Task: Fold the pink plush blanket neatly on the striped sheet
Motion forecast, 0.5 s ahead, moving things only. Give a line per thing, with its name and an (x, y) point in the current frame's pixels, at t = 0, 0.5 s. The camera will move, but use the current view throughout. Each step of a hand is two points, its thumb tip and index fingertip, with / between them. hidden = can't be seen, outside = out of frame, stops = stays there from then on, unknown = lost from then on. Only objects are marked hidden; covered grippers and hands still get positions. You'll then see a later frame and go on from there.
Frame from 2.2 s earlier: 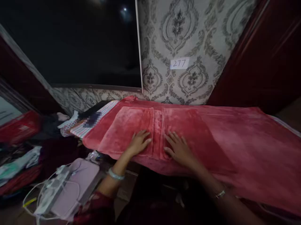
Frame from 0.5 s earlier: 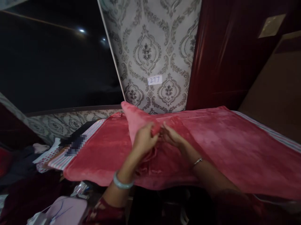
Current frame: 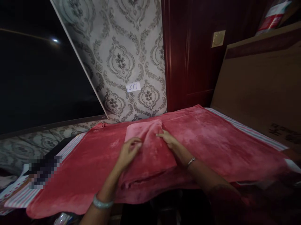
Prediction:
left hand: (142, 144)/(142, 143) (132, 146)/(129, 144)

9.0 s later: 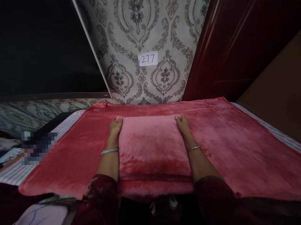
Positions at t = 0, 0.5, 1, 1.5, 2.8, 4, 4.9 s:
right hand: (176, 117)/(175, 116) (179, 115)/(179, 116) (183, 115)/(181, 117) (183, 135)/(186, 140) (157, 138)/(160, 124) (179, 160)/(177, 146) (184, 171)/(179, 158)

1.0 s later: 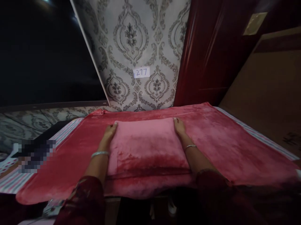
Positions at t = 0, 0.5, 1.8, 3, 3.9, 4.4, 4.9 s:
right hand: (174, 119)/(173, 121) (175, 136)/(178, 140) (152, 139)/(155, 127) (172, 157)/(170, 146) (177, 167)/(172, 156) (145, 153)/(142, 145) (122, 176)/(115, 163)

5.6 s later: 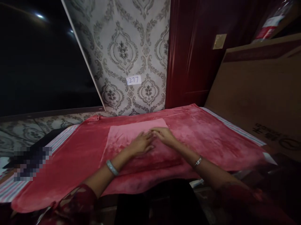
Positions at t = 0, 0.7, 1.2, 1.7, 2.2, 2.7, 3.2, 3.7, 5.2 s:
left hand: (152, 146)/(155, 138) (169, 161)/(174, 151) (174, 161)/(177, 149) (184, 176)/(184, 159) (165, 172)/(163, 154) (165, 178)/(163, 158) (158, 174)/(156, 157) (149, 177)/(147, 158) (127, 168)/(122, 156)
right hand: (153, 134)/(146, 132) (153, 130)/(152, 124) (155, 126)/(154, 122) (157, 135)/(154, 129) (142, 137)/(138, 130) (140, 132)/(138, 127) (138, 133)/(135, 127) (126, 138)/(123, 131) (113, 138)/(112, 132)

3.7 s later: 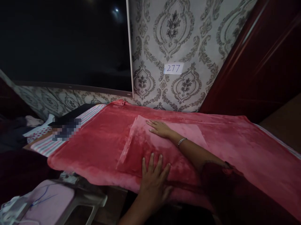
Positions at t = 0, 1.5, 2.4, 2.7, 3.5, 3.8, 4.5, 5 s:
left hand: (168, 185)/(171, 165) (145, 165)/(142, 150) (173, 182)/(173, 163) (180, 180)/(181, 161) (204, 197)/(205, 172) (203, 187)/(204, 166) (199, 181)/(204, 169) (140, 164)/(145, 147)
right hand: (149, 131)/(146, 123) (135, 126)/(135, 119) (160, 141)/(157, 131) (172, 136)/(169, 127) unknown

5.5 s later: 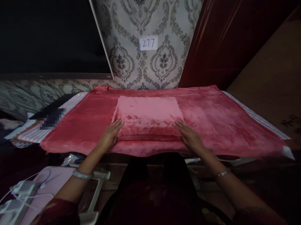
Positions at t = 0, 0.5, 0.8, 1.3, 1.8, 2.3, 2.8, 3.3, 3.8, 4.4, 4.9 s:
left hand: (114, 137)/(124, 123) (143, 111)/(143, 103) (142, 115)/(144, 108) (137, 104)/(139, 102) (136, 108)/(136, 102) (144, 113)/(146, 107) (154, 129)/(161, 123) (154, 129)/(160, 119) (158, 122)/(163, 112) (171, 104)/(174, 101) (168, 100)/(170, 97)
right hand: (183, 135)/(172, 125) (149, 114)/(147, 105) (146, 120)/(143, 112) (134, 125)/(128, 116) (130, 130)/(124, 122) (147, 114)/(140, 114) (153, 106)/(151, 101) (159, 100)/(160, 96) (163, 131)/(159, 120) stops

